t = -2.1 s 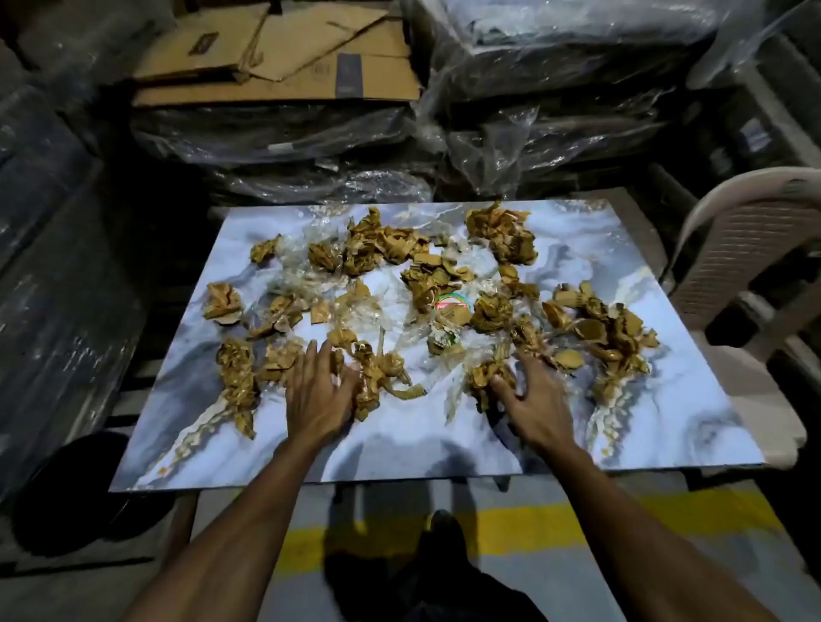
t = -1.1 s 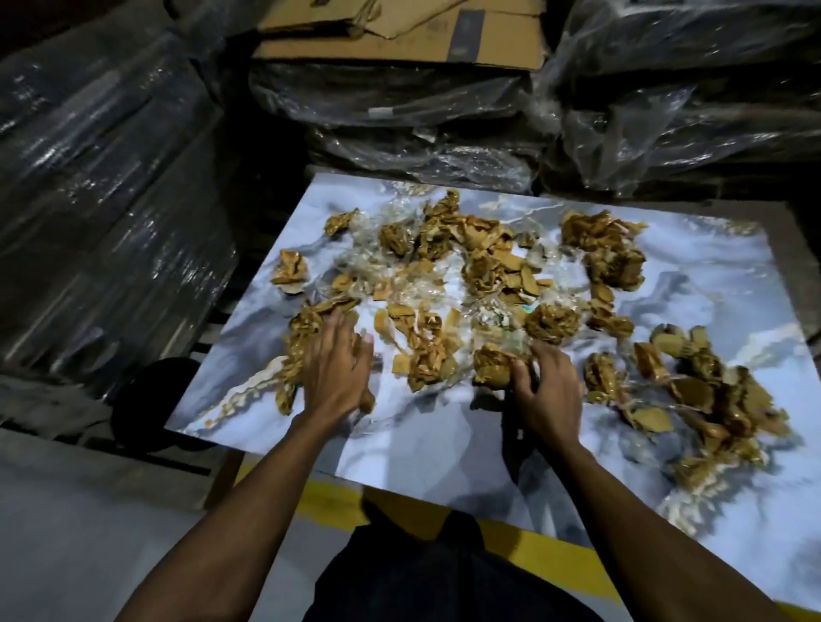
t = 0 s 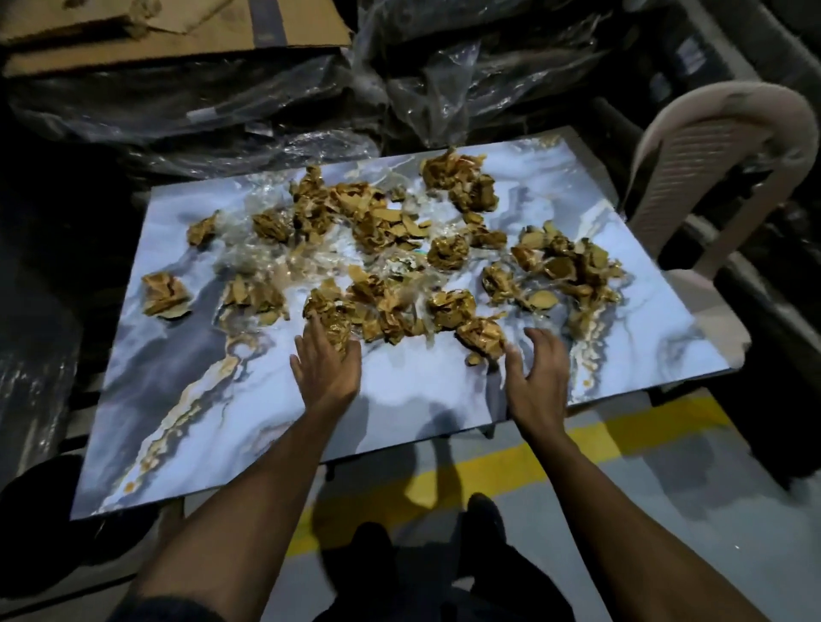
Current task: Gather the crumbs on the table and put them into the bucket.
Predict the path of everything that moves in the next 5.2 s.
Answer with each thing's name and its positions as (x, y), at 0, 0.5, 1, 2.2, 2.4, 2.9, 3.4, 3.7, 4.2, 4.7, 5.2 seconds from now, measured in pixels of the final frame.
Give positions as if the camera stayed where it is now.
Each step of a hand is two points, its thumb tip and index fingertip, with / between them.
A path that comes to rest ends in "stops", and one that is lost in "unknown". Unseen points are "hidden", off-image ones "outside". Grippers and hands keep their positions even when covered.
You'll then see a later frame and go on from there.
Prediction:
pile of brown paper and plastic scraps: (391, 257) (431, 255) (428, 251) (403, 258) (402, 259) (412, 261) (371, 254) (366, 251) (362, 238) (342, 247) (344, 247)
left hand: (349, 336)/(309, 316) (363, 332)/(317, 329) (371, 332)/(328, 329) (371, 333)/(329, 329) (372, 333)/(329, 329) (379, 331)/(333, 328) (376, 343)/(327, 308) (376, 368)/(355, 308) (373, 327)/(351, 289) (195, 280)/(141, 272) (267, 285)/(231, 267)
right hand: (514, 346)/(524, 333) (593, 294)/(619, 279) (555, 250)/(565, 235) (498, 210)/(501, 206) (480, 228)/(481, 219) (536, 291)/(546, 274) (486, 277)/(503, 269) (484, 314)/(508, 307) (445, 293)/(478, 288) (377, 302)/(402, 275) (392, 304)/(425, 269)

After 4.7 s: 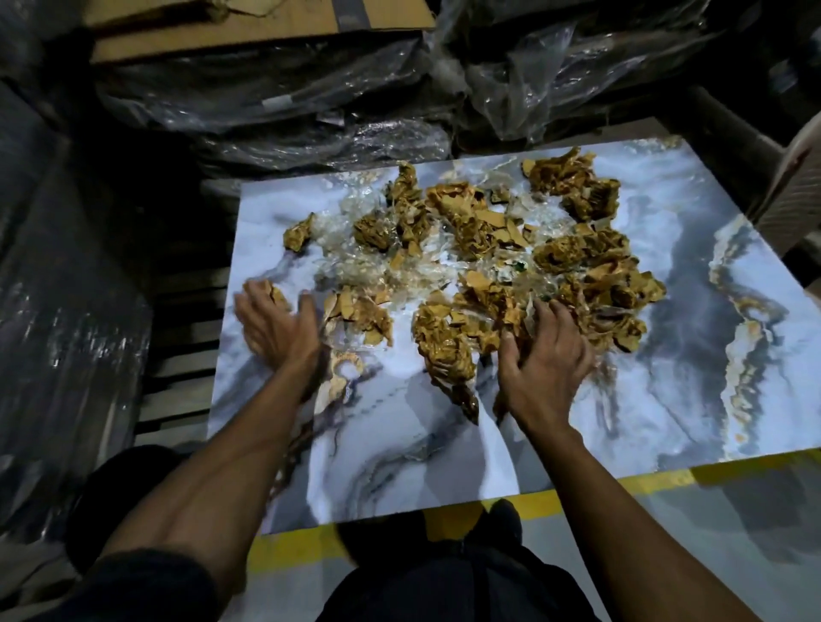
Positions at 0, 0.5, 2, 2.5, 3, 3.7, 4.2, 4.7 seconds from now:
pile of brown paper and plastic scraps: (468, 269) (467, 267) (507, 270) (507, 280) (497, 292) (483, 304) (500, 315) (486, 312)
left hand: (304, 295)/(250, 284) (373, 301)/(333, 279) (409, 261)/(382, 257) (401, 252)/(383, 252) (403, 215)/(374, 204) (397, 210)/(363, 196) (422, 216)/(373, 191) (337, 226)/(316, 218)
right hand: (511, 335)/(538, 305) (527, 338)/(566, 300) (537, 170)/(533, 174) (535, 184)/(520, 187) (489, 187)/(494, 202) (394, 199)/(388, 194) (419, 216)/(416, 218) (432, 207)/(425, 196)

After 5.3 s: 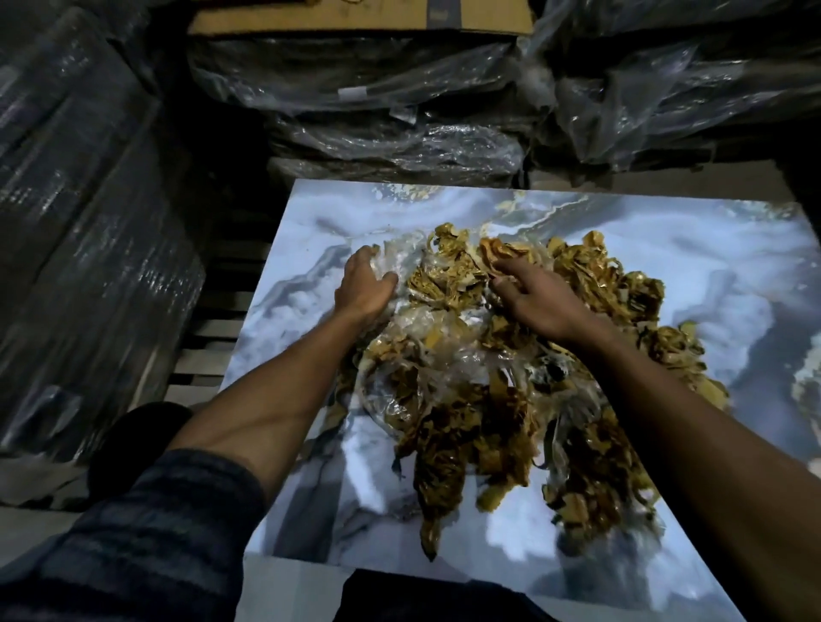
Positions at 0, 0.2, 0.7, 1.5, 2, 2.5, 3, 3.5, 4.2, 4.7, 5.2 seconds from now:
pile of brown paper and plastic scraps: (513, 365) (520, 374) (551, 401) (536, 378) (544, 379) (533, 362) (533, 366) (528, 352) (536, 260) stops
bunch of crumpled brown paper and clear plastic: hidden hidden hidden hidden hidden hidden (579, 423) (565, 417) (560, 369) (569, 311) (539, 296)
left hand: (391, 273)/(367, 247) (394, 289)/(364, 254) (428, 407)/(400, 371) (485, 447)/(440, 391) (530, 483)/(480, 390) (536, 479)/(481, 392) (530, 441)/(476, 369) (566, 420)/(512, 362) (555, 373)/(550, 360) (572, 318)/(552, 287) (561, 315)/(516, 278)
right hand: (494, 278)/(494, 259) (520, 293)/(516, 270) (618, 436)/(610, 398) (666, 436)/(691, 398) (609, 505)/(659, 438) (532, 468)/(594, 408) (672, 386)/(712, 353) (611, 388)/(630, 370) (575, 360)/(574, 344) (600, 305)/(573, 294) (564, 291)/(535, 288)

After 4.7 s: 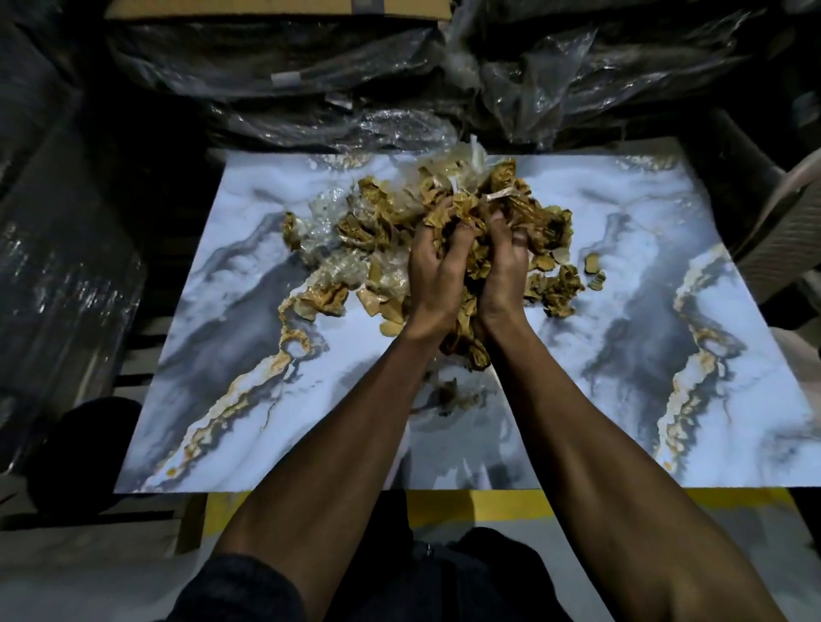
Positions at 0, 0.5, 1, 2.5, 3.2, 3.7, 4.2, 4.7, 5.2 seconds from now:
bunch of crumpled brown paper and clear plastic: (468, 224) (434, 205) (330, 235) outside outside (67, 445) (110, 450) (99, 450) (117, 453)
left hand: (467, 225)/(455, 209) (446, 207)/(419, 196) (324, 244)/(308, 234) outside outside (19, 445)/(46, 456) (47, 461)/(78, 461) (49, 454)/(56, 452) outside
right hand: (487, 211)/(474, 214) (456, 199)/(438, 207) (343, 224)/(331, 231) outside outside (41, 432)/(62, 435) (96, 426)/(111, 435) (84, 422)/(105, 417) (17, 399)/(38, 385)

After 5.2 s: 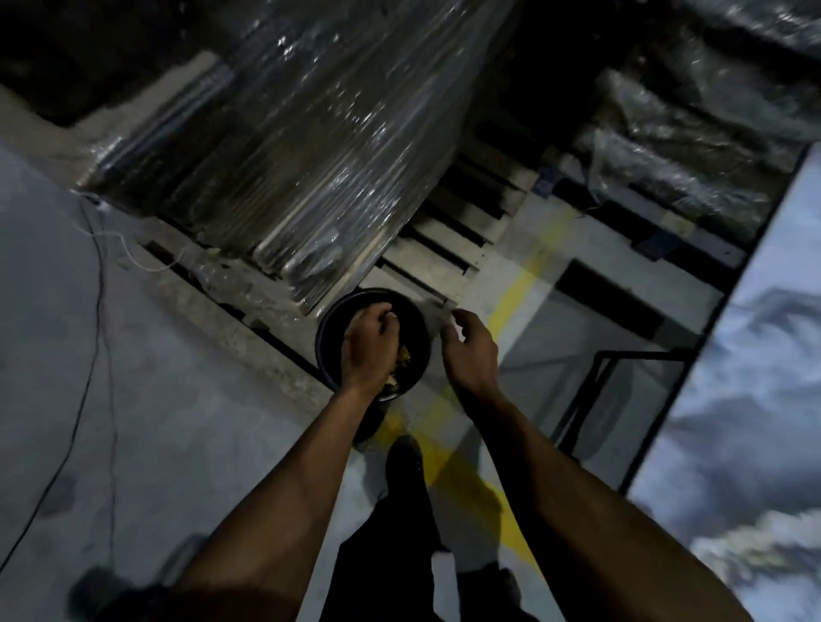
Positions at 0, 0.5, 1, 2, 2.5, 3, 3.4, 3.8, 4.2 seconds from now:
left hand: (390, 313)/(390, 306) (591, 471)/(580, 455) outside outside outside outside outside outside outside
right hand: (448, 321)/(453, 307) (712, 553)/(712, 489) outside outside outside outside outside outside outside

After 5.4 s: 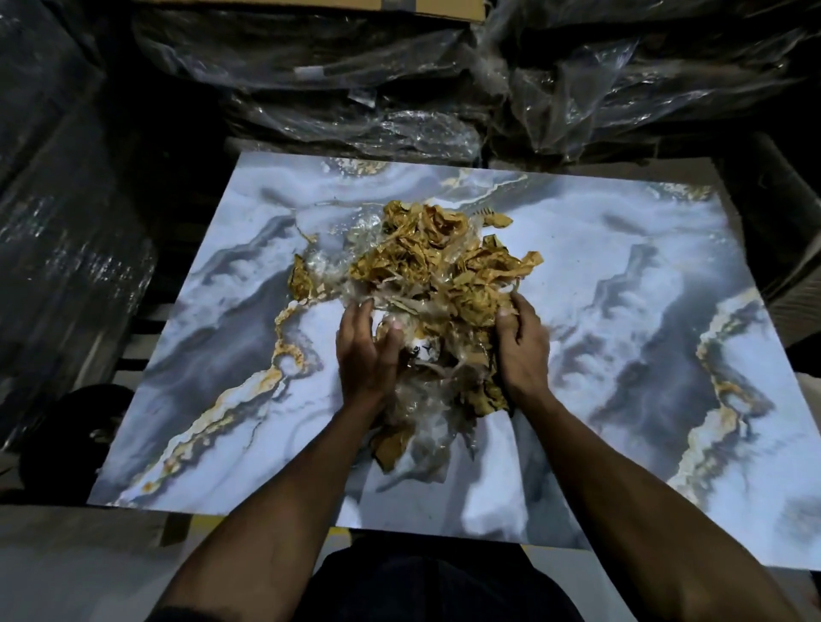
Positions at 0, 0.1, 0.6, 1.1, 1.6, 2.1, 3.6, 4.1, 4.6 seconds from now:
pile of brown paper and plastic scraps: (430, 308) (427, 307) (420, 300) (397, 254) (368, 256) (368, 256) (368, 256) hidden hidden
bunch of crumpled brown paper and clear plastic: (468, 321) (466, 320) (463, 304) (469, 286) (470, 285) (461, 249) outside outside (22, 421)
left hand: (394, 319)/(373, 302) (385, 314)/(366, 299) (427, 315)/(402, 290) (462, 294)/(435, 277) (455, 282)/(445, 273) (442, 264)/(438, 236) outside outside outside/(9, 423)
right hand: (507, 308)/(512, 293) (513, 304)/(519, 289) (491, 300)/(493, 277) (479, 289)/(483, 274) (467, 280)/(483, 267) (479, 252)/(488, 237) outside outside (14, 405)/(44, 399)

